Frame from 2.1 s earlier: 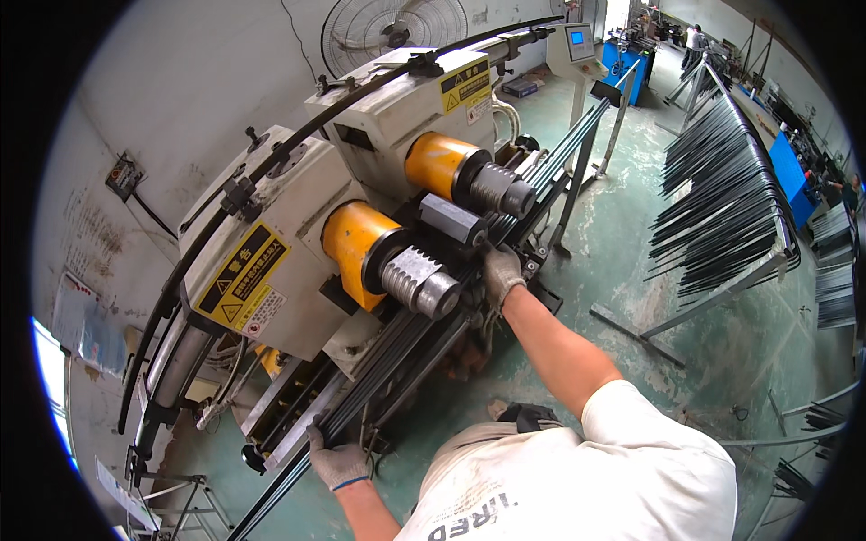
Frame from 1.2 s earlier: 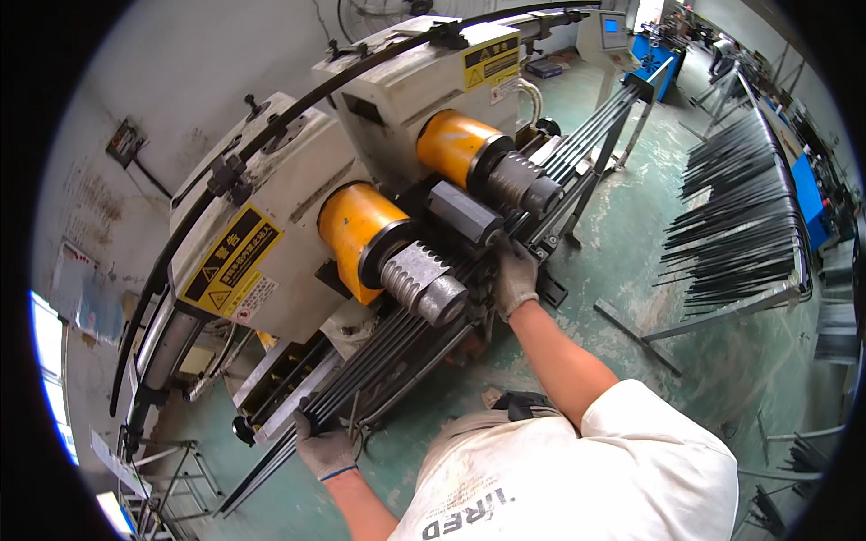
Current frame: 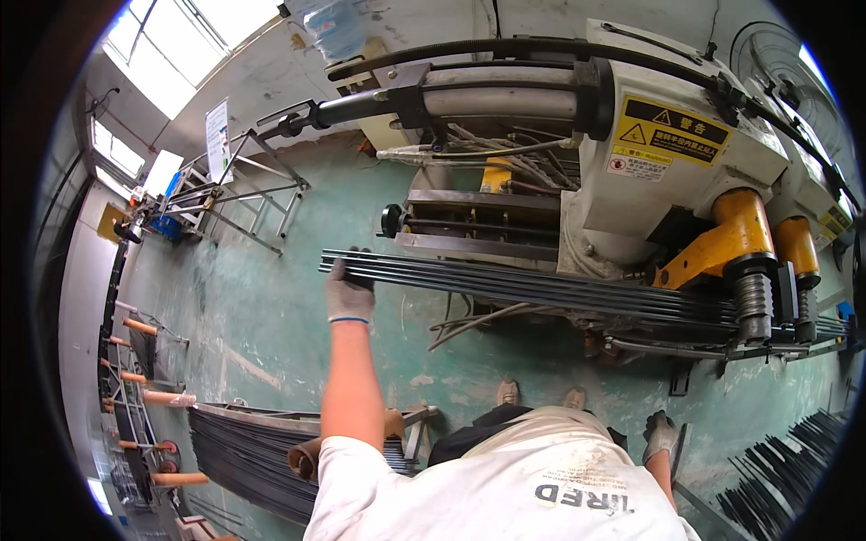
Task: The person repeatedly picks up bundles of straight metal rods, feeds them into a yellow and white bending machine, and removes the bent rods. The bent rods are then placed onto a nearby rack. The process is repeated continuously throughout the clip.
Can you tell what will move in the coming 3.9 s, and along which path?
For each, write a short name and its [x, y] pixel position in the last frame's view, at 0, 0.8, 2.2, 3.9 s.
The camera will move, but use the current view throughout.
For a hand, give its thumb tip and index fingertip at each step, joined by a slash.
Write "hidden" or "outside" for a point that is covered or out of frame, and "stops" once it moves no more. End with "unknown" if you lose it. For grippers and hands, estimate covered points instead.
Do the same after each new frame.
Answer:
bundle of dark metal rods: [636, 300] [660, 328] [754, 309] [788, 327]
left hand: [344, 254]/[357, 247] [305, 263]/[327, 251] [462, 270]/[483, 252] unknown
right hand: [664, 410]/[658, 415] [657, 417]/[650, 426] [766, 335]/[760, 329] [772, 287]/[772, 277]

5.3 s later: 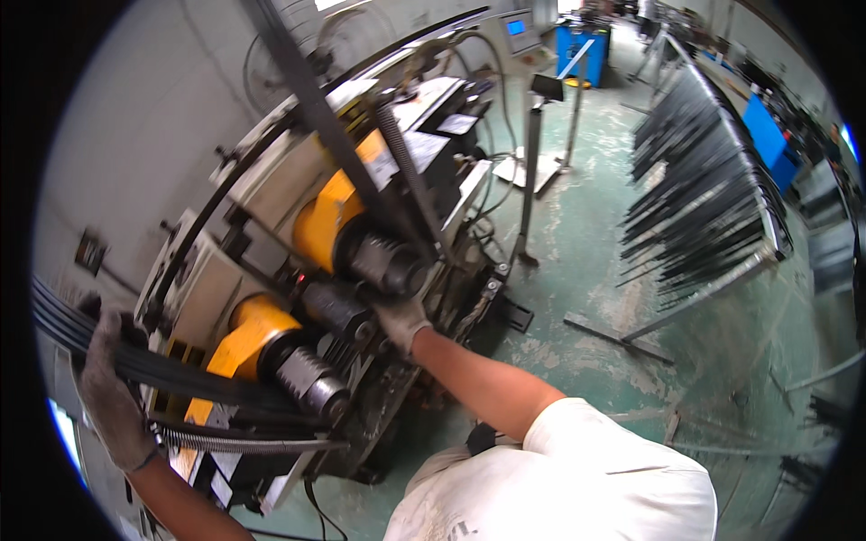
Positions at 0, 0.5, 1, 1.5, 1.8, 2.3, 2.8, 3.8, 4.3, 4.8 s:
bundle of dark metal rods: [355, 345] [366, 353] [354, 349] [345, 349] [342, 381] outside outside [760, 539] hidden hidden
left hand: [94, 330]/[102, 310] [122, 352]/[117, 328] [128, 367]/[124, 331] [137, 354]/[133, 318] [149, 387]/[144, 368] unknown
right hand: [359, 296]/[363, 280] [395, 307]/[377, 295] [391, 312]/[383, 293] [390, 298]/[385, 289] [398, 295]/[391, 295] [362, 431]/[353, 422] unknown

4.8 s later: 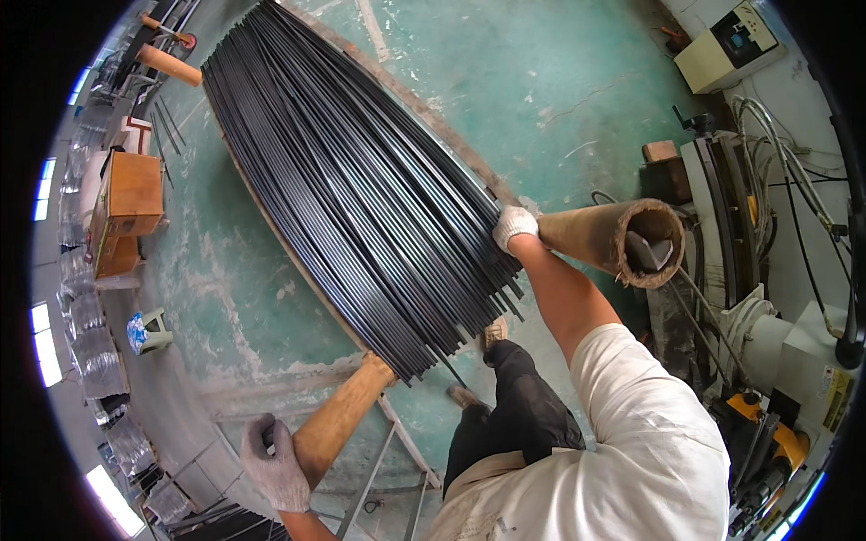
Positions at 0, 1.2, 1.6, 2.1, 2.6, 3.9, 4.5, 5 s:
bundle of dark metal rods: [399, 122] [473, 326] [544, 440] [699, 488] [737, 493] [737, 470] [724, 452] [748, 448]
left hand: [277, 425]/[272, 420] [450, 380]/[455, 374] [552, 396]/[553, 404] [785, 442]/[791, 428] [836, 362]/[838, 355] [792, 311]/[788, 318] [791, 323]/[791, 327] [793, 351]/[791, 354]
right hand: [498, 229]/[505, 221] [552, 466]/[565, 463] [581, 526]/[589, 526] [643, 535]/[648, 532] [700, 523]/[702, 516] [732, 494]/[732, 482] [695, 501]/[692, 490] [694, 484]/[687, 476]

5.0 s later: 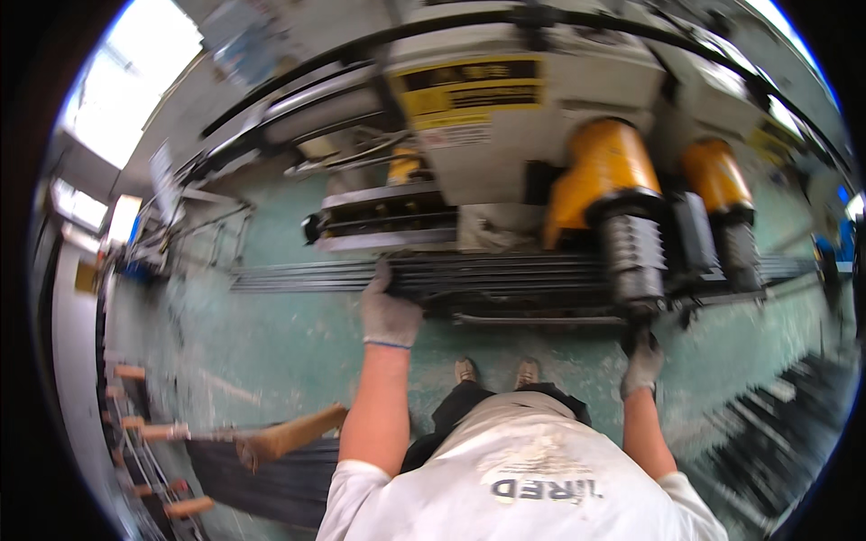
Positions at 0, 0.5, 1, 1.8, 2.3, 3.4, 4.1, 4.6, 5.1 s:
bundle of dark metal rods: [568, 275] [527, 268] [580, 271] [608, 293] [629, 275] [652, 266] [687, 279] [683, 273] [677, 271]
left hand: [376, 263]/[392, 252] [250, 272]/[260, 263] [233, 279]/[242, 266] [383, 309]/[393, 305] [393, 287]/[406, 276] [275, 210]/[294, 191] [619, 6]/outside [717, 83]/outside [709, 58]/outside
right hand: [645, 327]/[640, 326] [603, 373]/[595, 380] [578, 393]/[570, 401] [592, 353]/[592, 362] [621, 344]/[620, 348] [688, 255]/[677, 256] [679, 251]/[683, 250] [678, 253]/[680, 246] [692, 238]/[683, 238]

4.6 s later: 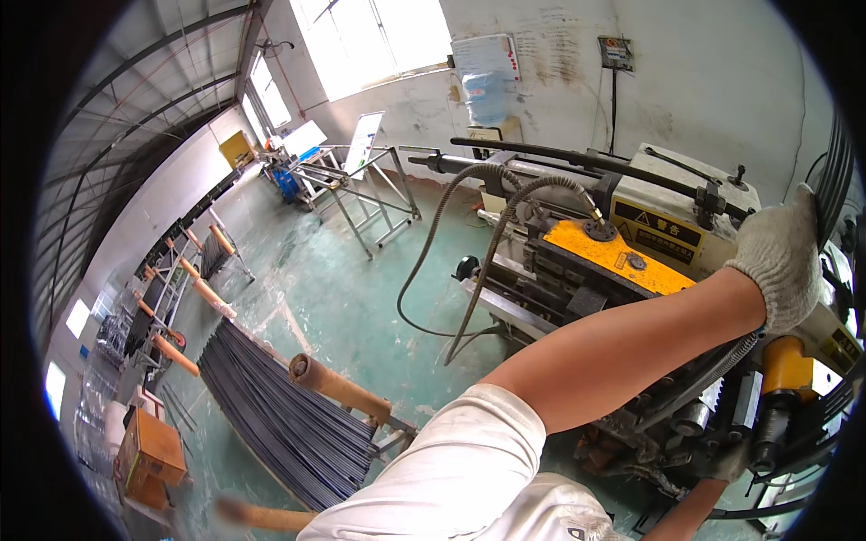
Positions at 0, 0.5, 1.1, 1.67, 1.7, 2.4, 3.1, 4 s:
bundle of dark metal rods: [724, 440] [720, 437] [720, 438] [721, 438] [721, 440] [721, 441] [712, 446] outside
left hand: [789, 279]/[780, 192] [790, 262]/[780, 190] [794, 254]/[780, 204] [762, 260]/[761, 240] [763, 262]/[762, 241] [772, 264]/[759, 249] [777, 287]/[766, 281] unknown
right hand: [729, 440]/[732, 435] [745, 431]/[738, 429] [742, 427]/[736, 427] [729, 426]/[723, 423] [728, 427]/[723, 424] [729, 426]/[723, 420] [733, 430]/[728, 423] [285, 479]/[295, 463]

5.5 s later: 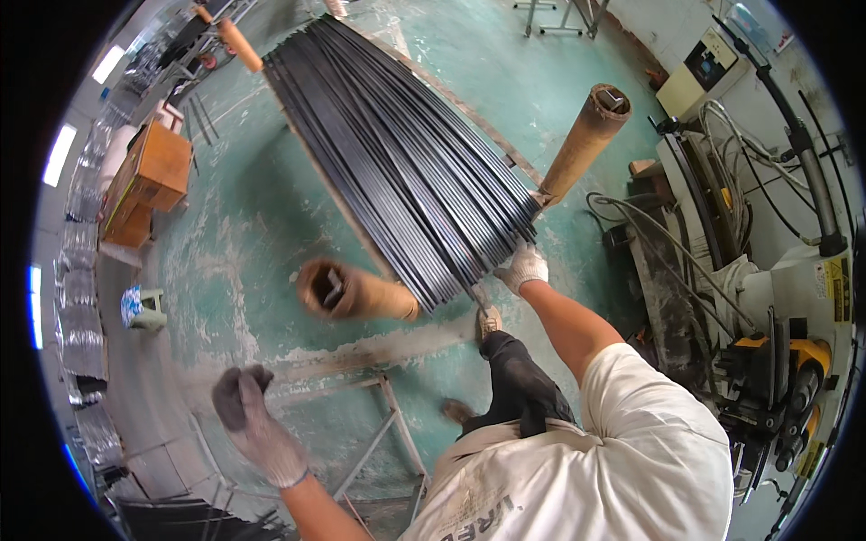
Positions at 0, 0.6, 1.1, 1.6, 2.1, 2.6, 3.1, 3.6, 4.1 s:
bundle of dark metal rods: hidden [422, 141] [427, 134] [456, 186] [539, 304] [724, 374] [777, 386] [770, 383] [767, 400]
left hand: [246, 376]/[247, 371] [312, 259]/[317, 271] [315, 264]/[313, 269] [471, 275]/[469, 276] [529, 255]/[537, 265] [745, 220]/[745, 213] [771, 168]/[769, 177] [763, 234]/[763, 245] [751, 188]/[753, 196]
right hand: [497, 272]/[523, 240] [483, 245]/[501, 238] [490, 233]/[501, 234] [534, 306]/[547, 316] [621, 470]/[627, 472] [700, 484]/[705, 481] [759, 452]/[755, 450] [769, 431]/[768, 424] [768, 434]/[764, 423]

